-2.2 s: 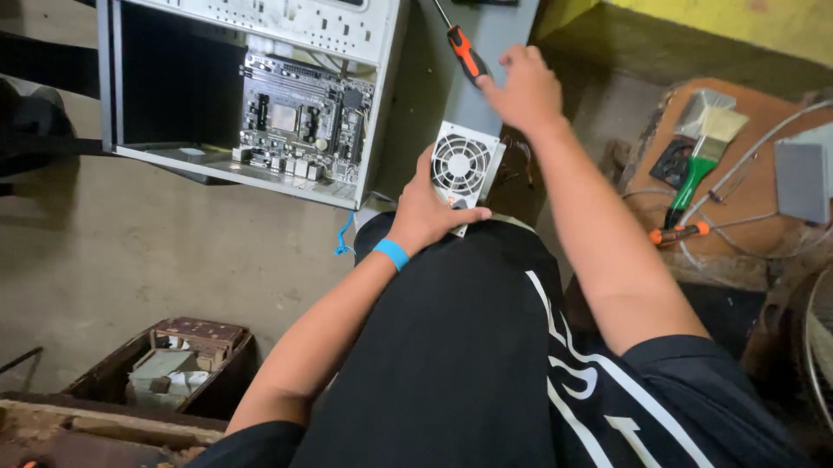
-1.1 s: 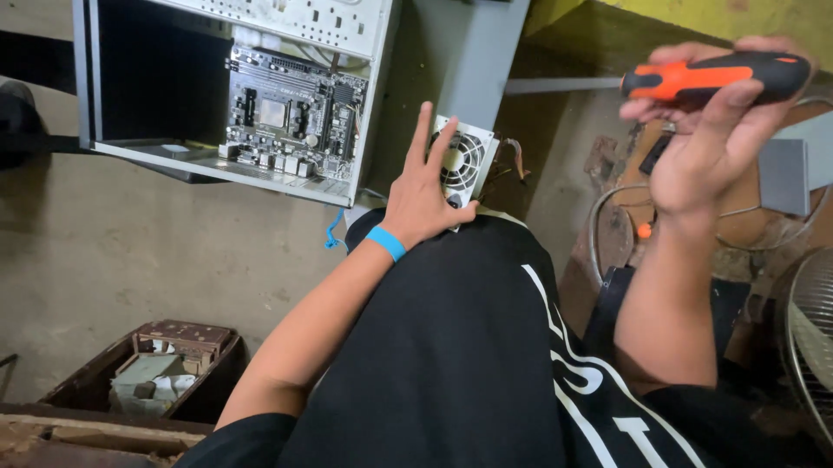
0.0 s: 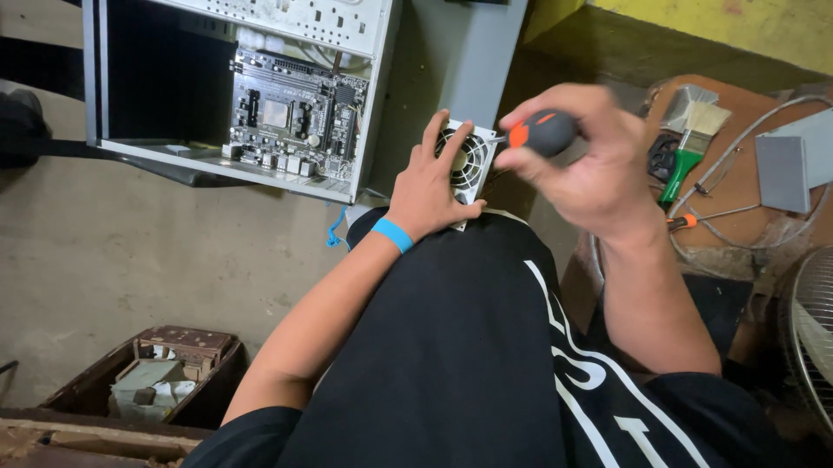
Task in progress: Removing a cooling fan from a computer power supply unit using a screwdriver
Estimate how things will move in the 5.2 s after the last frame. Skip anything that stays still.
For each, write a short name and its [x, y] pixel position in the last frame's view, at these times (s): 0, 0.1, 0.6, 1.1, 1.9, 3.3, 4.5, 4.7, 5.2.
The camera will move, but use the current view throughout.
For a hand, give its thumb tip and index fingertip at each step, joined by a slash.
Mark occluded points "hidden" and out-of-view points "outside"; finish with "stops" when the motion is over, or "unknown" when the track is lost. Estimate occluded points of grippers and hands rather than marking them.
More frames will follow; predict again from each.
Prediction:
large black and orange screwdriver: [528, 134] [512, 143] [555, 99] [528, 104] [519, 110] [530, 114] [525, 107] [541, 115] [534, 109]
left hand: [479, 208]/[471, 126] [482, 208]/[471, 126] [482, 206]/[472, 127] [486, 204]/[471, 128] [484, 203]/[472, 127] [482, 201]/[471, 127] [497, 146]/[487, 140] stops
right hand: [496, 162]/[528, 112] [481, 184]/[494, 133] [524, 91]/[572, 83] [490, 113]/[530, 87] [513, 138]/[541, 93] [527, 133]/[561, 78] [545, 114]/[551, 77] [525, 130]/[577, 101] [539, 121]/[589, 79]

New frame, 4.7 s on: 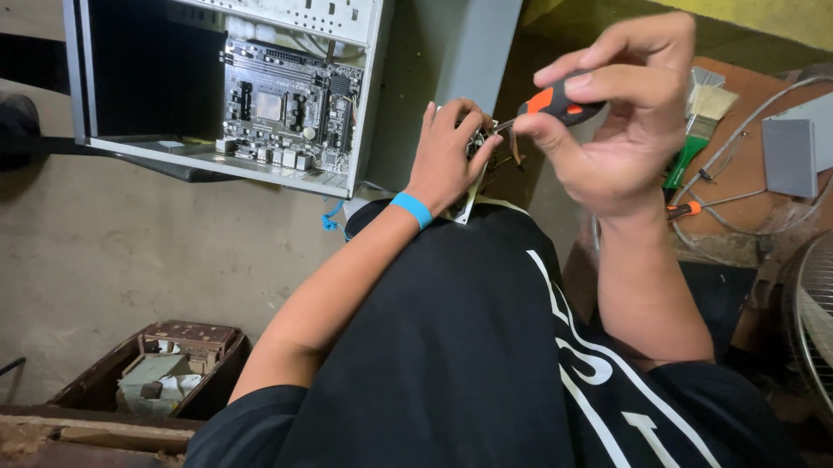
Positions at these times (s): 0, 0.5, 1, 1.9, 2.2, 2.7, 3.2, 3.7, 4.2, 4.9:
large black and orange screwdriver: [543, 105] [535, 100] [547, 100] [670, 97] [534, 146] [519, 145] [520, 146] [520, 147] [521, 147] [527, 145]
left hand: [497, 137]/[487, 130] [496, 137]/[488, 130] [496, 136]/[487, 130] [488, 130]/[481, 134] [489, 130]/[479, 131] [435, 101]/[433, 96] [405, 132]/[407, 136] [399, 140]/[405, 143] [413, 128]/[406, 112] [498, 188]/[495, 124]
right hand: [526, 122]/[581, 90] [541, 111]/[594, 65] [551, 119]/[597, 66] [762, 39]/outside [502, 156]/[504, 121] [489, 163]/[501, 123] [492, 163]/[504, 124] [492, 166]/[504, 125] [491, 164]/[503, 125] [492, 158]/[504, 127]

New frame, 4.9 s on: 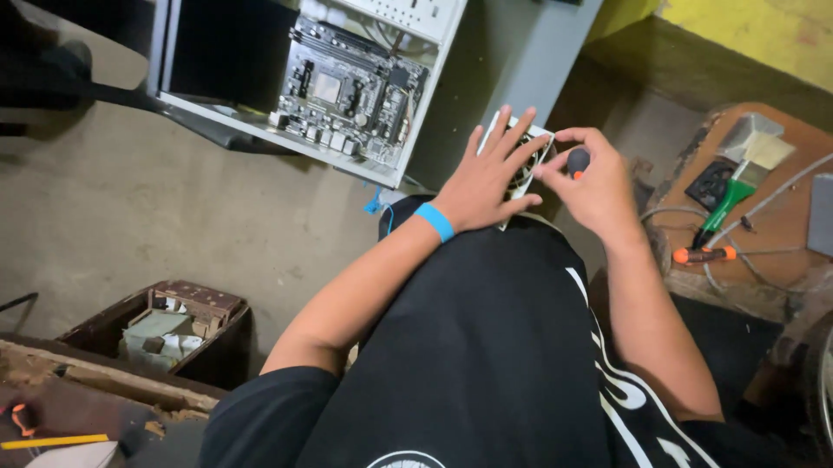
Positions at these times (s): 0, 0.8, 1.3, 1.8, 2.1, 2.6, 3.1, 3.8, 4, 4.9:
large black and orange screwdriver: [578, 162] [605, 191] [604, 197] [596, 214] [534, 226] [549, 207] [541, 208] [552, 205] [554, 207] [553, 199]
left hand: [540, 201]/[549, 137] [540, 206]/[519, 190] [537, 204]/[513, 189] [538, 203]/[512, 190] [534, 200]/[526, 178] [527, 195]/[516, 182] [524, 196]/[516, 179] [527, 202]/[530, 150] [524, 203]/[528, 134] [525, 212]/[535, 181]
right hand: [540, 170]/[558, 141] [648, 184]/[656, 175] [650, 200]/[659, 193] [591, 221]/[591, 203] [508, 235]/[511, 192] [552, 232]/[551, 184] [520, 242]/[584, 215] [536, 217]/[590, 231] [539, 220]/[587, 231] [561, 228]/[581, 217]

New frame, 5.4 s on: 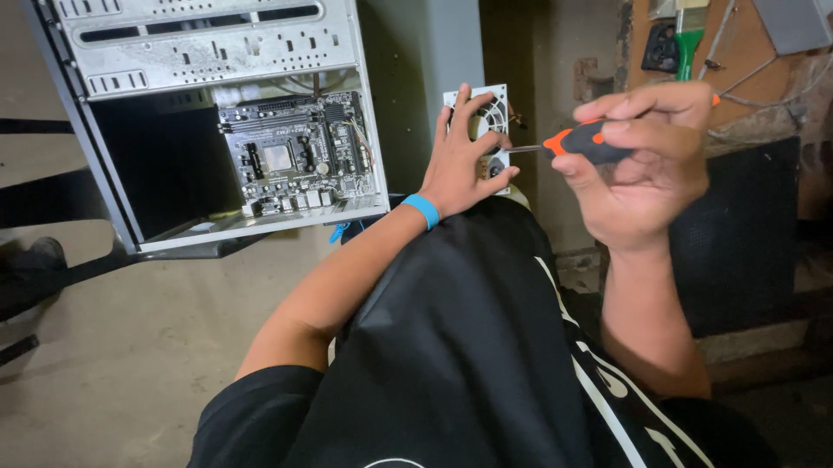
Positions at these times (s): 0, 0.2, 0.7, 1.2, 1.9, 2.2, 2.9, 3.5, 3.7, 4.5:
large black and orange screwdriver: [564, 143] [563, 136] [576, 134] [574, 137] [643, 156] [556, 170] [520, 183] [518, 184] [520, 181] [527, 181]
left hand: [515, 169]/[504, 153] [515, 169]/[504, 154] [514, 167]/[503, 153] [514, 168]/[500, 153] [510, 162]/[495, 157] [509, 158]/[498, 154] [509, 149]/[489, 147] [464, 153]/[454, 155] [447, 155]/[440, 156] [429, 128]/[428, 129]
right hand: [563, 157]/[612, 136] [607, 147]/[624, 112] [615, 151]/[638, 93] [610, 146]/[636, 113] [715, 122]/[693, 93] [528, 166]/[525, 155] [496, 197]/[503, 174] [490, 196]/[504, 172] [489, 197]/[506, 171] [498, 194]/[509, 167]

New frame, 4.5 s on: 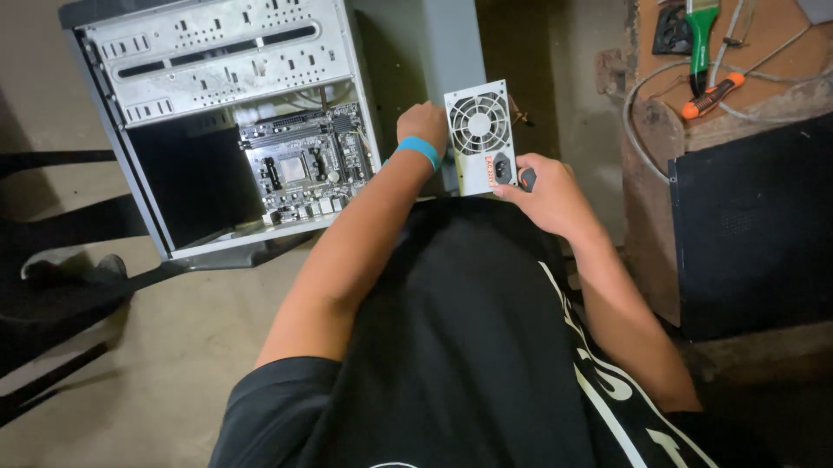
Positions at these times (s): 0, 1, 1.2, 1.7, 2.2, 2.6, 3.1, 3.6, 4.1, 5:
large black and orange screwdriver: [527, 178] [527, 178] [527, 178] [531, 178] [536, 180] [543, 179] [553, 141] [499, 159] [506, 167] [507, 167]
left hand: [436, 134]/[435, 135] [427, 146]/[431, 152] [431, 149]/[437, 153] [432, 114]/[443, 88] [470, 94]/[488, 100] [469, 100]/[488, 109] stops
right hand: [497, 193]/[509, 166] [498, 196]/[510, 170] [498, 195]/[510, 168] [499, 188]/[512, 176] [505, 192]/[510, 177] [511, 190]/[518, 162] [589, 132]/[623, 112] [518, 161]/[541, 142] [525, 174]/[551, 152] [526, 174]/[553, 152]

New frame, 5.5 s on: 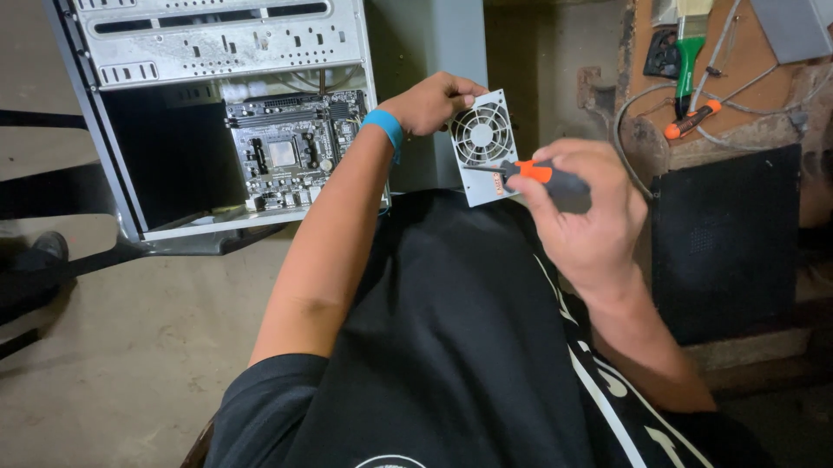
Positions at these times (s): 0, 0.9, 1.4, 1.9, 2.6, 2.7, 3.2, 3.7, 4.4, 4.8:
large black and orange screwdriver: [528, 174] [477, 222] [507, 176] [519, 168] [531, 154] [530, 152] [524, 157] [539, 154] [544, 145] [550, 166]
right hand: [512, 180]/[564, 166] [445, 242]/[444, 199] [514, 202]/[513, 181] [527, 191]/[542, 158] [549, 169]/[590, 116] [555, 166]/[564, 122] [537, 182]/[555, 150] [523, 166]/[572, 149] [532, 168]/[594, 106] [515, 162]/[526, 150]

